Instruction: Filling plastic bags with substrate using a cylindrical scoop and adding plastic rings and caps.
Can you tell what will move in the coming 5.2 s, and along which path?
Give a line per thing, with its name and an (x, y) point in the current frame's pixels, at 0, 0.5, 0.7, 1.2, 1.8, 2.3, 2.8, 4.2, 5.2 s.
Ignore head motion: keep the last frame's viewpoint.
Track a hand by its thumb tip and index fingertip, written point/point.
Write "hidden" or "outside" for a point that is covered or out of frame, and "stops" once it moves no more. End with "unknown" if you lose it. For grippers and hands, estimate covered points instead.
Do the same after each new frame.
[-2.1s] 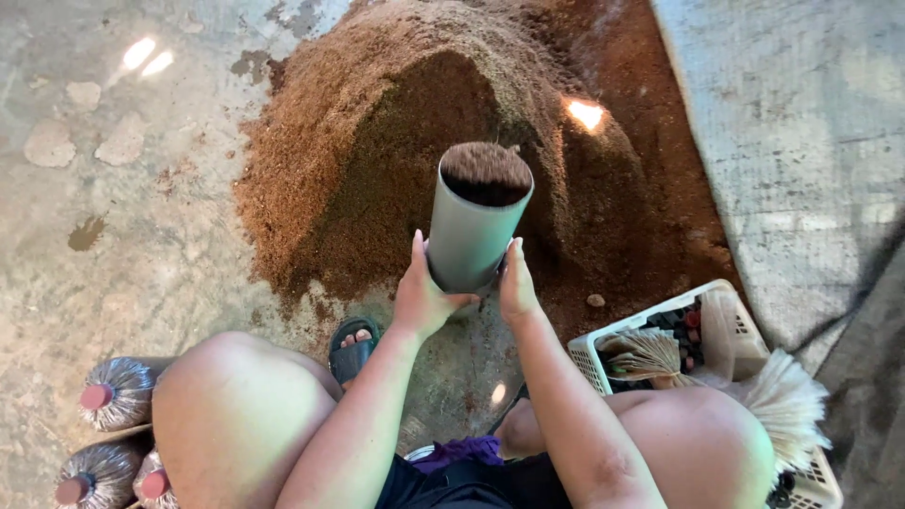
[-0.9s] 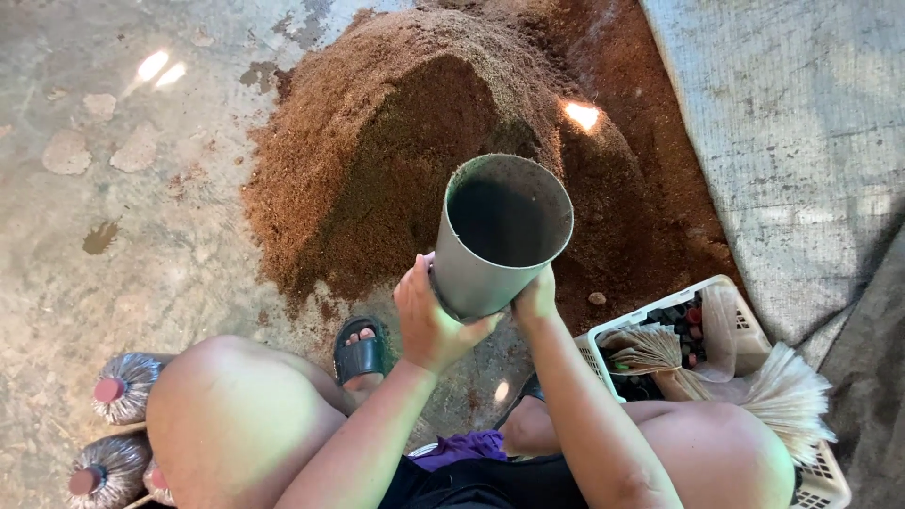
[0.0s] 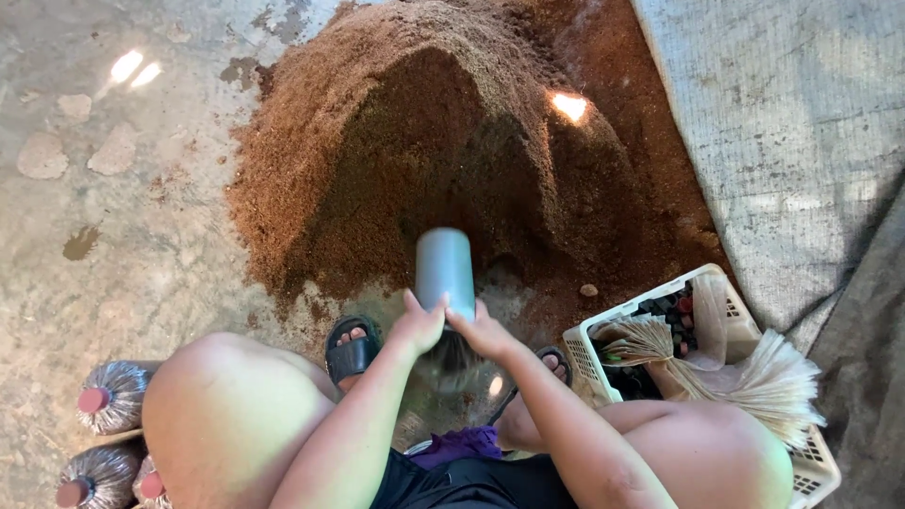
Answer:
gray cylindrical pipe scoop: (444, 274) (467, 305) (469, 296) (459, 255) (441, 247) (440, 231) (458, 225) (473, 245) (466, 309)
clear plastic bag with substrate: (454, 362) (467, 381) (471, 376) (466, 349) (449, 343) (447, 342) (451, 324) hidden (468, 388)
left hand: (450, 296)/(408, 292) (472, 314)/(440, 323) (476, 304)/(444, 313) (476, 280)/(435, 294) (464, 273)/(436, 291) (461, 276)/(427, 277) (472, 292)/(425, 251) (470, 329)/(410, 262) (476, 334)/(443, 332)
right hand: (441, 312)/(466, 304) (463, 320)/(486, 333) (470, 310)/(489, 322) (466, 270)/(482, 280) (439, 268)/(456, 268) (444, 259)/(461, 246) (509, 240)/(484, 227) (508, 248)/(482, 265) (468, 315)/(480, 341)

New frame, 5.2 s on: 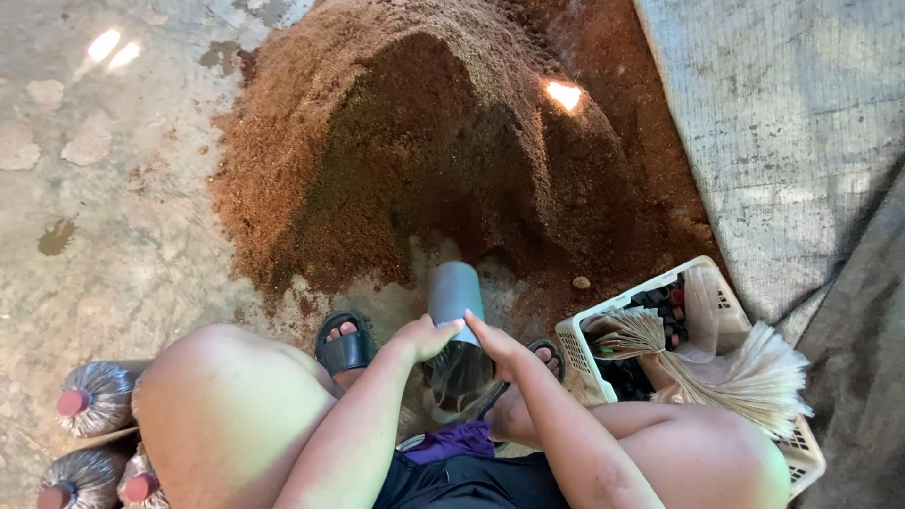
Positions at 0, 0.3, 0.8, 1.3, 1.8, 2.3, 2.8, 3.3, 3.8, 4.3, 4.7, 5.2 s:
gray cylindrical pipe scoop: (455, 300) (465, 301) (465, 268) (449, 249) (431, 246) (429, 222) (446, 220) (465, 222) (458, 247) (437, 265) (447, 246) (422, 256)
clear plastic bag with substrate: (458, 379) (466, 378) (465, 358) (453, 350) (444, 350) (437, 336) hidden hidden hidden hidden hidden (435, 344)
left hand: (466, 324)/(432, 323) (478, 324)/(439, 322) (473, 286)/(434, 302) (470, 270)/(439, 292) (449, 273)/(418, 288) (454, 264)/(410, 261) (466, 293)/(401, 243) (474, 309)/(401, 245) (465, 324)/(394, 258) (450, 334)/(393, 263) (457, 330)/(388, 268) (443, 321)/(386, 279)
right hand: (457, 306)/(470, 331) (476, 309)/(485, 335) (475, 276)/(484, 299) (456, 260)/(471, 276) (441, 262)/(455, 270) (455, 240)/(455, 239) (486, 232)/(471, 223) (531, 247)/(494, 225) (513, 241)/(474, 242) (480, 266)/(455, 267) (515, 244)/(467, 258) (451, 287)/(454, 274)

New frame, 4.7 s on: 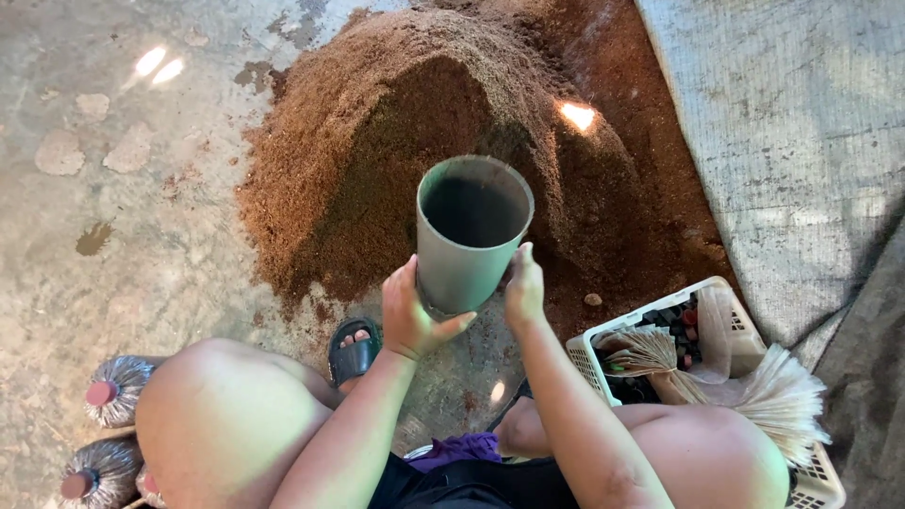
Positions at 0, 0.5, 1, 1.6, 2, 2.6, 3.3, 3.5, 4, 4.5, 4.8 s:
gray cylindrical pipe scoop: (470, 238) (444, 252) (452, 254) (456, 242) (448, 289) (430, 265) (424, 251) (434, 240) (458, 226) (479, 223) (482, 221)
clear plastic bag with substrate: hidden (454, 337) (457, 339) (461, 340) (464, 366) (450, 352) (446, 348) (442, 341) (443, 335) hidden hidden
left hand: (476, 319)/(413, 256) (462, 312)/(409, 272) (467, 323)/(429, 283) (470, 299)/(446, 291) (472, 314)/(448, 340) (449, 288)/(424, 313) (443, 286)/(414, 290) (450, 279)/(416, 274) (467, 292)/(428, 249) (476, 304)/(438, 234) (479, 303)/(438, 229)
right hand: (534, 236)/(488, 251) (470, 283)/(474, 273) (442, 324)/(474, 277) (463, 294)/(481, 284) (450, 314)/(474, 329) (431, 281)/(456, 296) (438, 271)/(450, 279) (447, 266)/(455, 267) (500, 240)/(482, 233) (538, 230)/(495, 218) (532, 229)/(499, 224)

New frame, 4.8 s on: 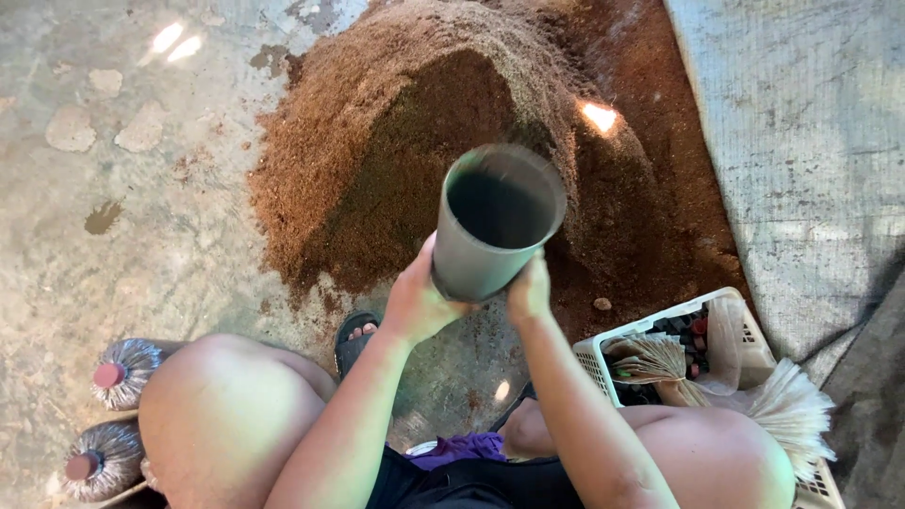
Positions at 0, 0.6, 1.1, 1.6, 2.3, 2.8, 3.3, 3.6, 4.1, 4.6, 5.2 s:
gray cylindrical pipe scoop: (493, 223) (501, 233) (472, 260) (455, 263) (422, 296) (409, 276) (396, 253) (395, 252) (397, 237) (416, 223) (446, 224)
clear plastic bag with substrate: hidden hidden hidden (460, 373) (439, 369) (432, 361) (421, 346) (420, 344) (415, 336) (420, 326) hidden
left hand: (487, 305)/(448, 229) (484, 310)/(444, 250) (477, 327)/(436, 281) (467, 314)/(436, 317) (434, 322)/(410, 344) (429, 296)/(406, 326) (416, 286)/(392, 304) (414, 284)/(391, 299) (417, 277)/(391, 279) (437, 284)/(402, 261) (451, 301)/(416, 251)
right hand: (543, 233)/(509, 226) (530, 242)/(509, 250) (514, 267)/(500, 278) (456, 301)/(475, 303) (428, 310)/(453, 331) (412, 289)/(433, 305) (401, 273)/(422, 281) (402, 270)/(423, 281) (403, 259)/(420, 263) (442, 237)/(444, 232) (495, 234)/(460, 229)

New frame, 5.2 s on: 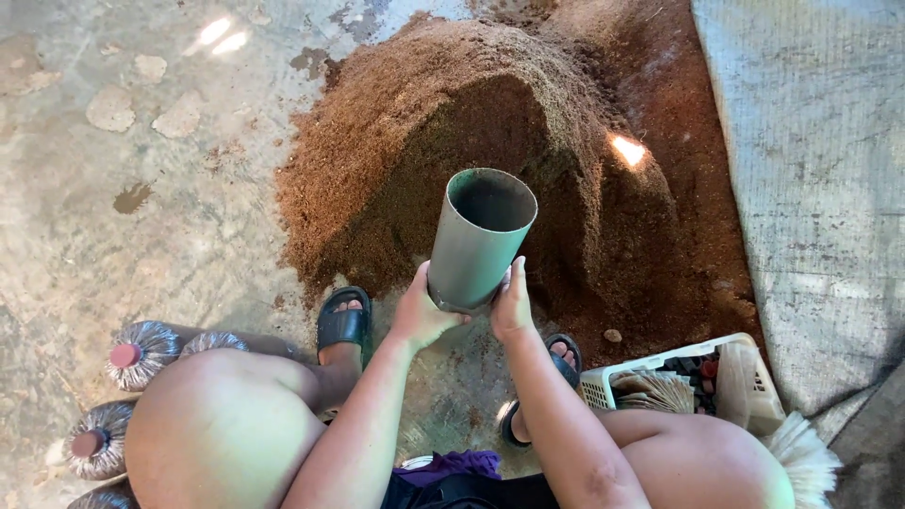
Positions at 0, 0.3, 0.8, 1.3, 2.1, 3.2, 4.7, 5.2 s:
gray cylindrical pipe scoop: (478, 240) (485, 238) (488, 259) (517, 233) (510, 237) (441, 280) (407, 264) (429, 238)
clear plastic bag with substrate: hidden hidden hidden hidden hidden (460, 383) (441, 359) (437, 345)
left hand: (476, 319)/(444, 264) (482, 316)/(449, 259) (482, 325)/(447, 272) (505, 311)/(452, 257) (501, 315)/(448, 261) (450, 314)/(426, 336) (432, 297)/(404, 306) (449, 279)/(414, 270)
right hand: (526, 256)/(490, 246) (534, 253)/(496, 242) (525, 257)/(509, 254) (534, 249)/(517, 247) (527, 251)/(509, 252) (436, 308)/(470, 306) (415, 282)/(433, 287) (432, 268)/(450, 258)

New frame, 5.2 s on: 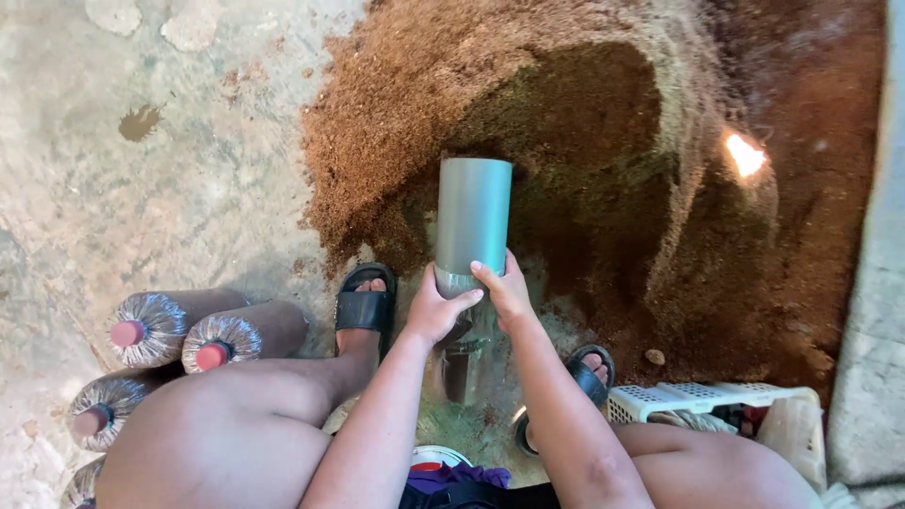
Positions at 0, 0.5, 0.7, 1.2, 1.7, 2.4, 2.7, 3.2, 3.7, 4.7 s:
gray cylindrical pipe scoop: (472, 225) (515, 250) (528, 267) (547, 279) (567, 289) (517, 270) (497, 264) (481, 306) (473, 278) (457, 246)
clear plastic bag with substrate: (464, 353) hidden hidden hidden hidden (494, 369) (492, 394) (486, 415) (480, 399) (471, 364)
left hand: (491, 287)/(449, 259) (522, 351)/(473, 271) (528, 368)/(483, 284) (541, 379)/(497, 294) (554, 381)/(498, 316) (524, 355)/(472, 298) (504, 334)/(466, 315) (483, 344)/(457, 354) (482, 319)/(450, 329) (477, 296)/(443, 296)
right hand: (470, 263)/(492, 246) (566, 276)/(534, 250) (592, 291)/(546, 256) (617, 295)/(571, 267) (608, 289)/(563, 276) (561, 296)/(534, 283) (509, 318)/(508, 301) (492, 349)/(495, 349) (475, 313)/(482, 316) (465, 274)/(475, 277)

